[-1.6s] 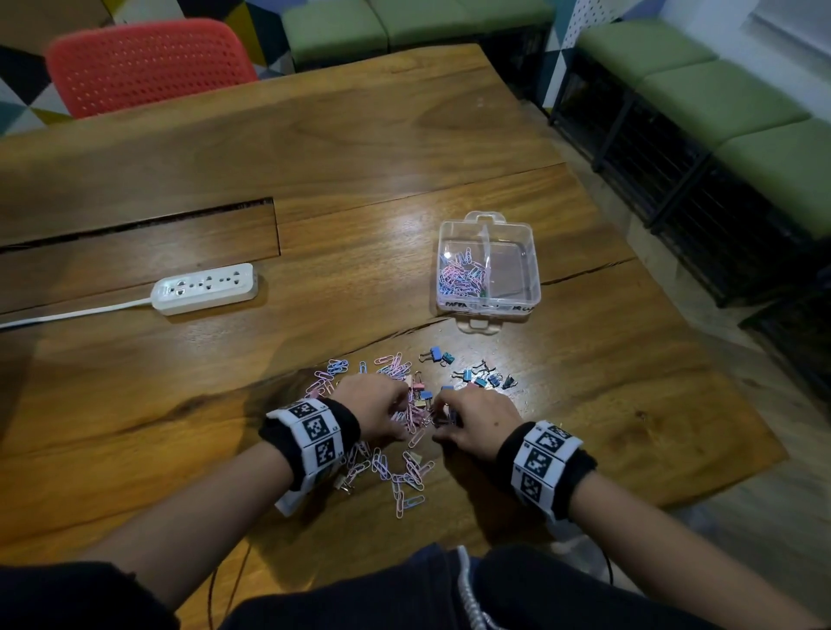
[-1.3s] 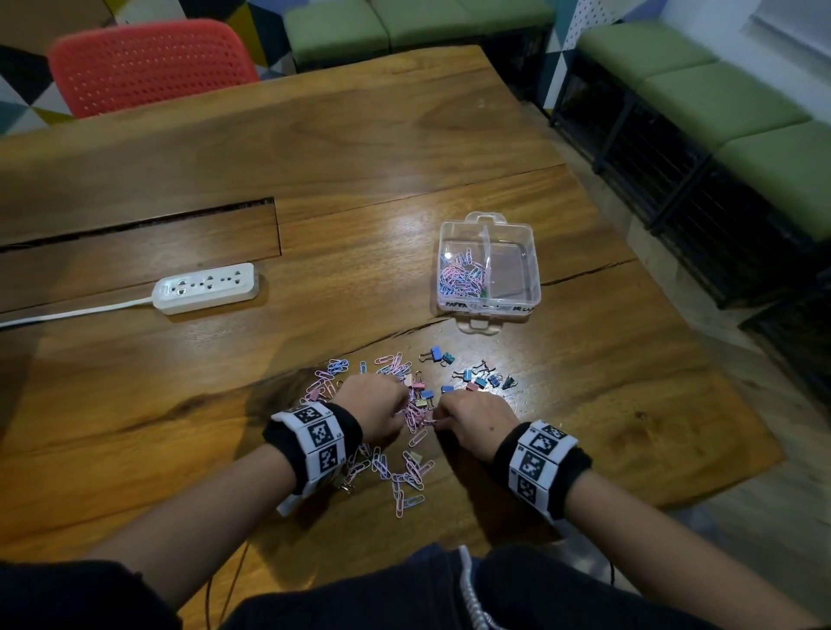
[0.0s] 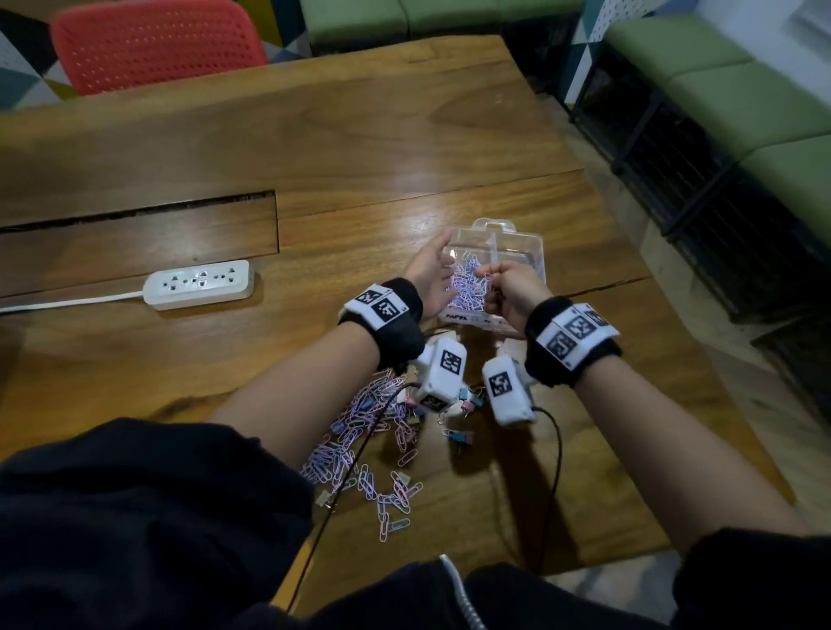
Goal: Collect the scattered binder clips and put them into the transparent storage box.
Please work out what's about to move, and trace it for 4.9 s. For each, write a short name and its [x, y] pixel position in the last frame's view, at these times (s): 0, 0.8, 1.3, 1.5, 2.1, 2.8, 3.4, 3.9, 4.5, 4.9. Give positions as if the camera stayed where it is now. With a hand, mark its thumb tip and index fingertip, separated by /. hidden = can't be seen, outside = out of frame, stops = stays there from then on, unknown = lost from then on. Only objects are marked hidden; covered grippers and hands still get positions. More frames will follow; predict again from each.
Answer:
pale pink binder clip: hidden [396, 418] [396, 418] [396, 418] [396, 418] hidden hidden hidden [403, 374] [403, 371]
left hand: [455, 235]/[454, 265] [383, 420]/[406, 361] [395, 397]/[399, 393] [394, 397]/[396, 395] [403, 368]/[400, 389] [425, 424]/[405, 410] [428, 408]/[402, 406] [413, 406]/[398, 407] [406, 379]/[401, 361] [426, 420]/[415, 399]
right hand: [499, 287]/[477, 277] [430, 410]/[434, 391] [445, 368]/[441, 352] [450, 371]/[445, 362] [453, 366]/[440, 360] [448, 415]/[435, 420] [434, 428]/[438, 399] [431, 410]/[428, 395] [429, 399]/[429, 395] [453, 411]/[443, 400]

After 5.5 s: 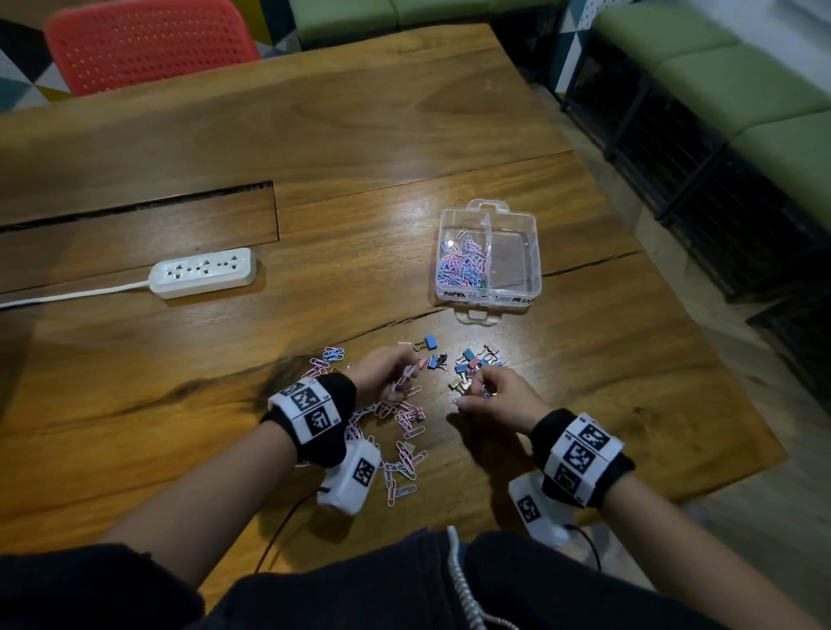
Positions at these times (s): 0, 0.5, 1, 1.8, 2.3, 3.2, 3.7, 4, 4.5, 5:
bunch of pastel paper clips: [404, 378] [396, 376] [391, 375] [382, 374] [378, 374] [372, 373] [397, 330] [443, 261] hidden hidden
left hand: [416, 359]/[418, 371] [418, 344]/[412, 362] [410, 417]/[417, 382] [391, 364]/[396, 371] [399, 347]/[388, 358] [389, 354]/[390, 361] [404, 306]/[422, 311] [440, 212]/[468, 242] [433, 287]/[437, 280] [386, 427]/[389, 383]
right hand: [459, 400]/[475, 396] [451, 393]/[464, 389] [459, 389]/[458, 388] [446, 418]/[427, 426] [422, 417]/[415, 394] [447, 349]/[449, 366] [466, 240]/[464, 252] [497, 264]/[484, 255] [429, 413]/[421, 404] [396, 424]/[389, 382]

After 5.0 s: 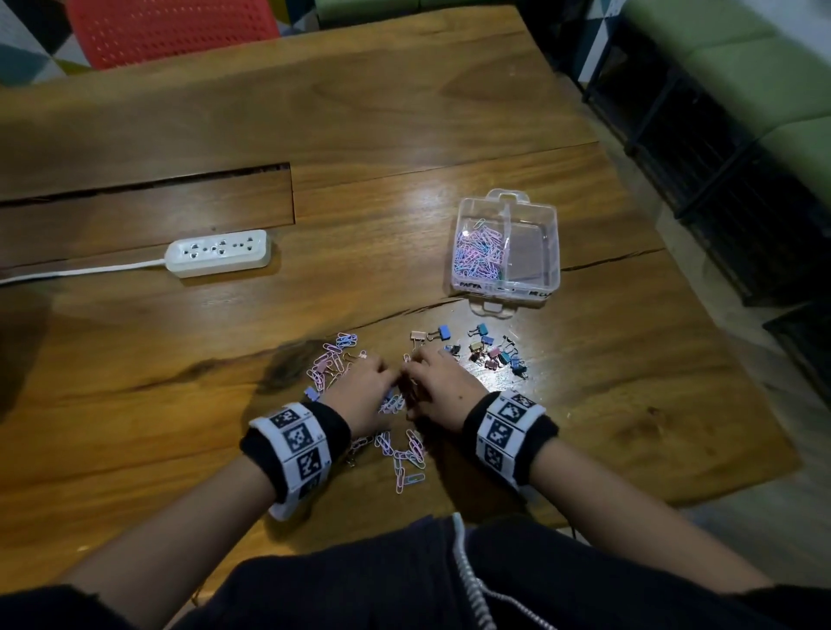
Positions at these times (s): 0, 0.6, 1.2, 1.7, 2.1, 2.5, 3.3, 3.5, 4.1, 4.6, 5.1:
small bunch of paper clips: hidden [446, 390] [459, 389] [470, 389] hidden hidden [446, 404] [447, 404] [457, 384] hidden hidden
left hand: [397, 415]/[401, 372] [407, 394]/[403, 380] [399, 363]/[406, 369] [416, 395]/[391, 389] [389, 381]/[378, 383] [399, 407]/[395, 385] [378, 383]/[372, 373] [397, 378]/[392, 377] [402, 382]/[392, 392] [411, 391]/[395, 376] [402, 381]/[396, 391]
right hand: [406, 412]/[401, 370] [430, 405]/[428, 379] [433, 408]/[425, 392] [472, 387]/[455, 372] [416, 407]/[423, 384] [413, 415]/[409, 400] [443, 391]/[454, 399] [436, 411]/[445, 397] [457, 390]/[446, 386] [417, 466]/[423, 424] [415, 474]/[411, 424]

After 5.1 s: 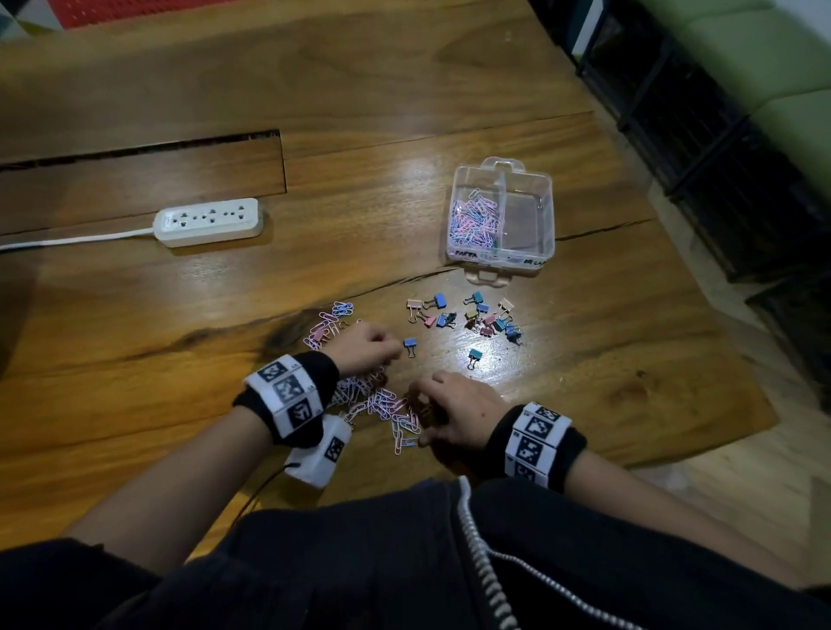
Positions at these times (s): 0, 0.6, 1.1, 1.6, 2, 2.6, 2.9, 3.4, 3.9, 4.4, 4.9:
yellow binder clip: [415, 394] [415, 394] [415, 394] [418, 388] hidden hidden hidden [423, 385] [420, 387] [419, 382] [418, 377]
bunch of pastel paper clips: hidden hidden [386, 377] [391, 378] [396, 380] [403, 382] [408, 394] hidden hidden hidden [472, 214]
small bunch of paper clips: hidden hidden [454, 405] [465, 397] [474, 391] [487, 381] hidden hidden hidden [456, 383] [461, 305]
left hand: [400, 347]/[394, 356] [418, 420]/[404, 392] [394, 366]/[398, 359] [413, 433]/[418, 392] [426, 396]/[421, 388] [435, 395]/[414, 393] [433, 421]/[416, 403] [417, 401]/[406, 408] [425, 449]/[429, 431] [423, 371]/[419, 377] [483, 162]/[493, 188]
right hand: [413, 436]/[409, 390] [447, 378]/[452, 381] [442, 385]/[433, 394] [424, 395]/[421, 379] [443, 386]/[447, 385] [463, 358]/[471, 377] [453, 399]/[458, 393] [454, 363]/[446, 371] [426, 378]/[431, 369] [454, 386]/[463, 392] [506, 230]/[509, 235]

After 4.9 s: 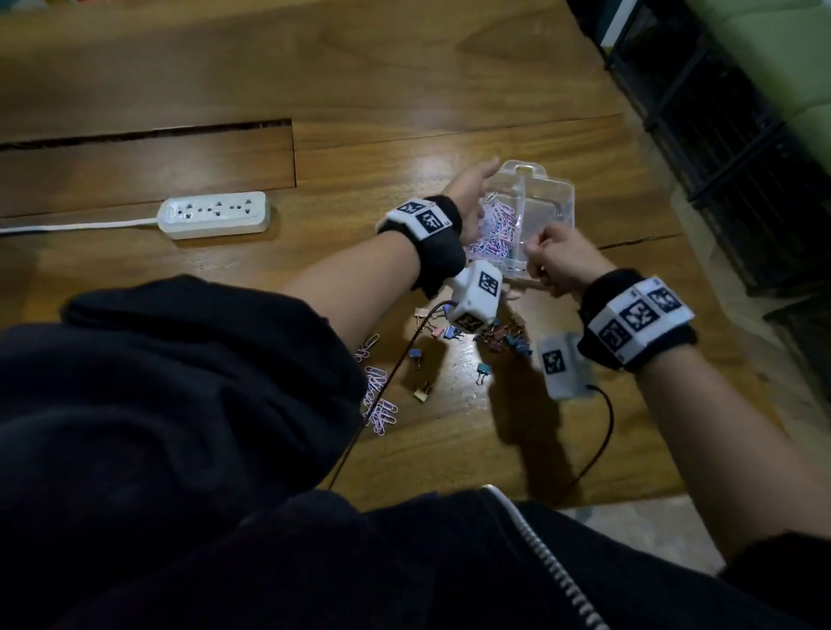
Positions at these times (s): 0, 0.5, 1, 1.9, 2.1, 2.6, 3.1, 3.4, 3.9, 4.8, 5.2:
small bunch of paper clips: [472, 319] [481, 243] hidden hidden hidden hidden hidden hidden hidden hidden hidden
small bunch of paper clips: hidden hidden hidden hidden [426, 361] [409, 370] [397, 387] [402, 382] [411, 373] [445, 382] hidden
left hand: [504, 169]/[513, 196] [362, 323]/[375, 323] [363, 395]/[377, 368] [331, 364]/[343, 375] [350, 365]/[343, 377] [376, 399]/[363, 385] [349, 363]/[351, 370] [340, 363]/[344, 381] [365, 407]/[348, 387] [310, 451]/[331, 396] [341, 417]/[348, 397]
right hand: [524, 243]/[528, 250] [472, 247]/[464, 242] [429, 392]/[433, 381] [405, 384]/[407, 380] [417, 369]/[411, 363] [419, 384]/[395, 364] [386, 409]/[387, 374] [391, 397]/[397, 388] [410, 378]/[404, 369] [430, 390]/[434, 383] [447, 377]/[427, 386]

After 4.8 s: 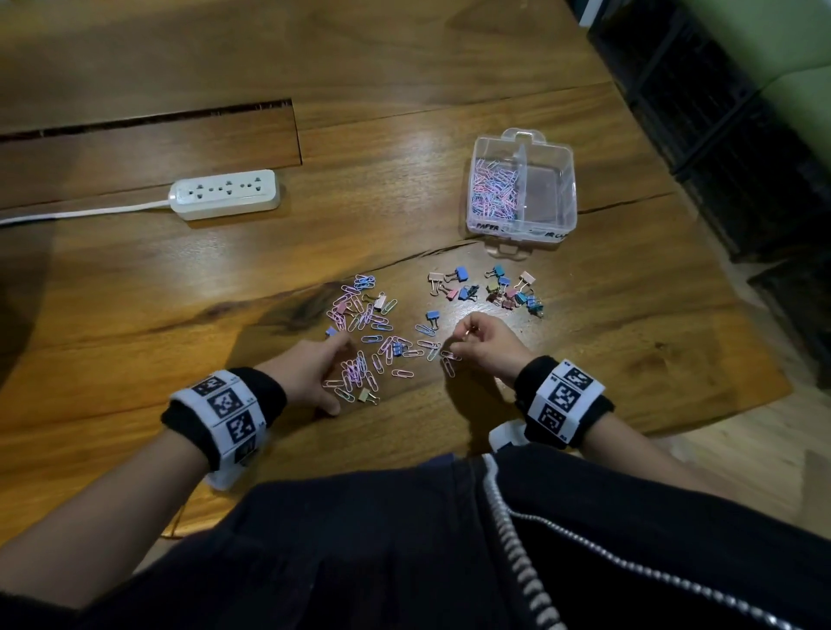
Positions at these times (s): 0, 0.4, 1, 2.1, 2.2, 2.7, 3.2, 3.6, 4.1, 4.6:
left hand: [341, 410]/[356, 359] [367, 376]/[371, 360] [386, 346]/[370, 357] [406, 383]/[382, 335] [403, 364]/[383, 346] [387, 327]/[385, 339] [415, 372]/[393, 342] [406, 350]/[397, 363] [406, 350]/[389, 361] [399, 384]/[384, 374]
right hand: [451, 346]/[455, 337] [466, 332]/[448, 341] [445, 356]/[453, 348] [434, 373]/[448, 369] [436, 375]/[444, 361] [443, 343]/[448, 349] [425, 329]/[442, 336] [429, 347]/[435, 341] [452, 329]/[440, 333] [435, 372]/[441, 361]

